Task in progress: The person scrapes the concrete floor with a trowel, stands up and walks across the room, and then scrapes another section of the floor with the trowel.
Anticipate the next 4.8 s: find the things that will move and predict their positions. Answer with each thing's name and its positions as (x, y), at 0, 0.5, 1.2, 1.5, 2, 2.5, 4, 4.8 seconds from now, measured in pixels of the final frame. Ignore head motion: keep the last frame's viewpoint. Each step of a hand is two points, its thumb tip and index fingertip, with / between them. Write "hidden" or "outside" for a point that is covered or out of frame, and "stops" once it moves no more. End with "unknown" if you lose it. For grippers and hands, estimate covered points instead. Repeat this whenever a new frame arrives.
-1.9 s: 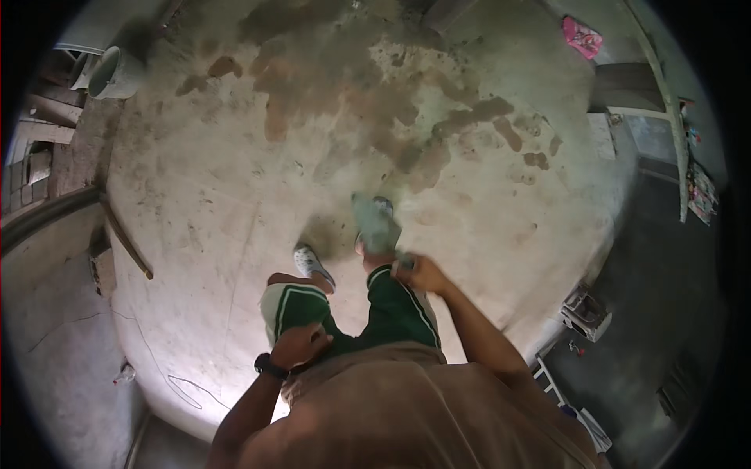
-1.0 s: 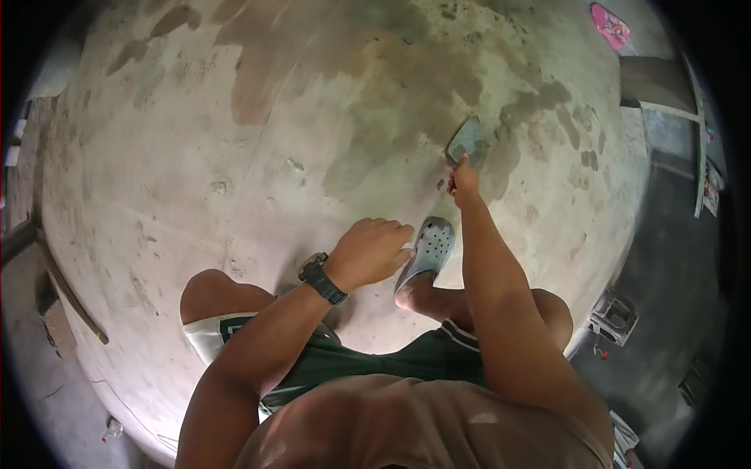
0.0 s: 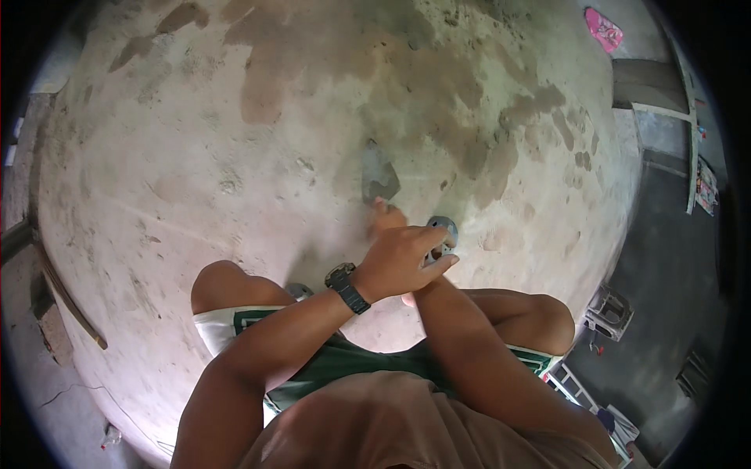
pointed metal trowel with yellow handle: (379, 178) (352, 177) (429, 172) (405, 182) (404, 177) (317, 147) (273, 169) (279, 275)
left hand: (452, 260)/(448, 245) (443, 256)/(436, 240) (474, 264)/(468, 243) (466, 258)/(461, 236) (467, 255)/(455, 235) (427, 221)/(410, 198) (349, 185)/(330, 156) (275, 251)/(260, 223)
right hand: (379, 196)/(379, 214) (360, 197)/(362, 215) (422, 191)/(415, 208) (404, 200)/(399, 217) (418, 188)/(411, 204) (320, 174)/(322, 190) (297, 184)/(318, 175) (293, 274)/(310, 259)

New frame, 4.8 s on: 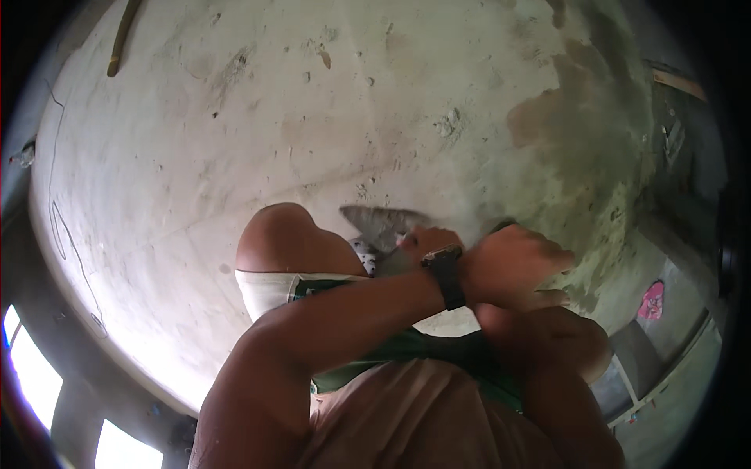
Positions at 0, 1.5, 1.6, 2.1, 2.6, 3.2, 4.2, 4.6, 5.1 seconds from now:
pointed metal trowel with yellow handle: (385, 225) (452, 133) (421, 141) (330, 197) (393, 115) (333, 141) (332, 91) (382, 41) (422, 43)
left hand: (559, 301)/(556, 266) (575, 309)/(574, 273) (574, 304)/(574, 269) (570, 301)/(571, 261) (590, 290)/(586, 246) (594, 278)/(584, 227) (609, 269)/(596, 214) (610, 266)/(594, 207) (612, 282)/(607, 231)
right hand: (404, 241)/(422, 243) (454, 159)/(467, 173) (434, 172)/(447, 182) (357, 217)/(374, 215) (397, 143)/(414, 149) (349, 164)/(371, 167) (348, 103)/(374, 108) (388, 53)/(399, 73) (433, 57)/(451, 76)

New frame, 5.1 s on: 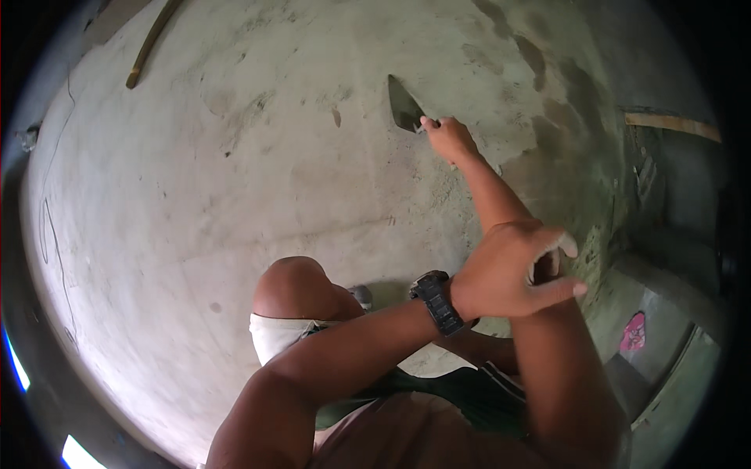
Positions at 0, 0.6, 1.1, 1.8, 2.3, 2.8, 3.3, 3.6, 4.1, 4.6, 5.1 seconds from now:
pointed metal trowel with yellow handle: (406, 110) (314, 159) (320, 137) (456, 112) (482, 156) (458, 138) (441, 135) (437, 138) (493, 222) (467, 222) (464, 257)
left hand: (573, 292)/(564, 255) (556, 253)/(546, 223) (553, 246)/(538, 216) (568, 269)/(558, 242) (566, 280)/(556, 251) (566, 293)/(556, 263) (562, 283)/(551, 253) (569, 292)/(559, 262) (243, 97)/(232, 91) (250, 153)/(214, 151) unknown
right hand: (415, 124)/(429, 140) (339, 159)/(357, 160) (348, 132)/(366, 138) (460, 127)/(468, 141) (488, 176)/(494, 187) (469, 157)/(480, 167) (459, 154)/(471, 167) (458, 152)/(470, 162) (491, 236)/(482, 250) (457, 233)/(441, 240) (452, 258)/(439, 264)

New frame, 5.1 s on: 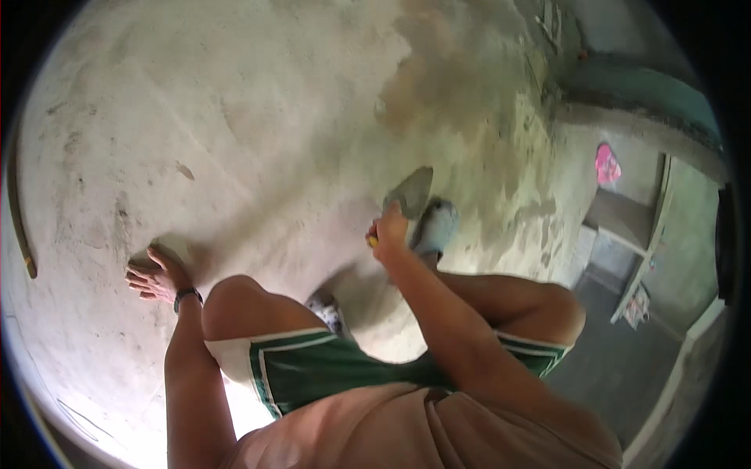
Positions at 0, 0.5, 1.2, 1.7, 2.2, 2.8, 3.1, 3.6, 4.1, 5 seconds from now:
pointed metal trowel with yellow handle: (407, 197) (396, 184) (399, 196) (398, 153) (385, 172) (416, 174) (436, 129) (426, 116) (415, 129) (367, 142)
right hand: (396, 204)/(386, 218) (394, 191)/(384, 205) (383, 199)/(376, 216) (388, 159)/(375, 176) (373, 190)/(359, 207) (402, 183)/(395, 199) (415, 148)/(410, 167) (413, 137)/(405, 156) (402, 152)/(402, 175) (372, 157)/(383, 174)

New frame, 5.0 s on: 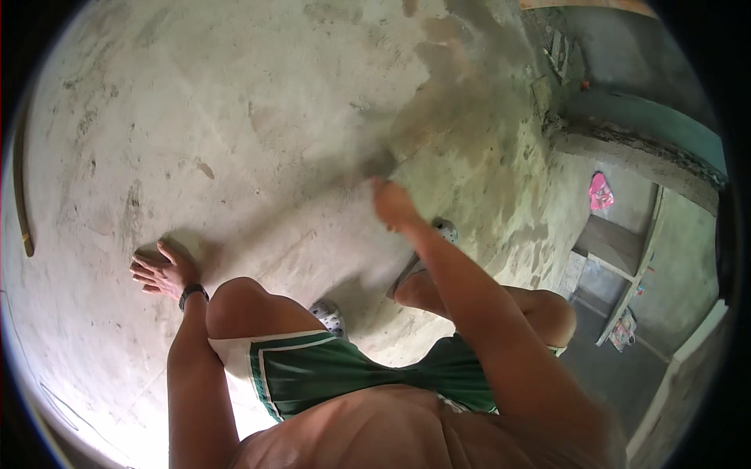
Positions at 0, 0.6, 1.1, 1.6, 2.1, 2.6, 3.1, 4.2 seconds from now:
pointed metal trowel with yellow handle: (377, 161) (415, 119) (363, 144) (375, 145) (396, 146) (319, 128) (350, 109) (333, 89)
right hand: (381, 176)/(389, 192) (405, 141)/(410, 160) (377, 154)/(397, 162) (390, 158)/(403, 177) (397, 166)/(405, 183) (344, 137)/(355, 159) (361, 129)/(374, 145) (351, 104)/(360, 119)

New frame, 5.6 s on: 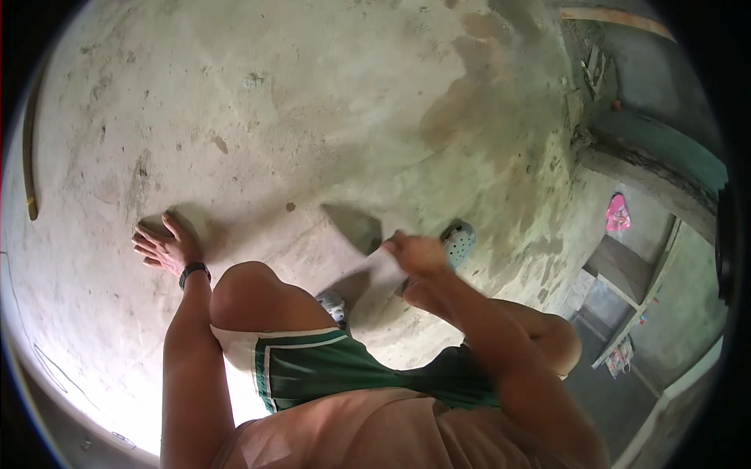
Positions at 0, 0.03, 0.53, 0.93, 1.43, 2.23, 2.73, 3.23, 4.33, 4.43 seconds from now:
pointed metal trowel with yellow handle: (358, 231) (369, 220) (326, 232) (292, 209) (517, 137) (581, 230) (519, 447) outside hidden hidden
left hand: (165, 215)/(135, 227) (165, 214)/(135, 226) (167, 215)/(137, 228) (166, 217)/(137, 230) (171, 213)/(141, 224) (331, 365)/(335, 338) outside/(496, 461) outside/(531, 461) (582, 384)/(582, 371) (585, 385)/(585, 374)
right hand: (388, 244)/(401, 240) (398, 234)/(411, 232) (362, 239)/(375, 230) (330, 216)/(346, 212) (545, 168)/(556, 180) (587, 271)/(562, 267) (506, 461)/(496, 462) outside (497, 455)/(495, 458) (507, 445)/(505, 448)

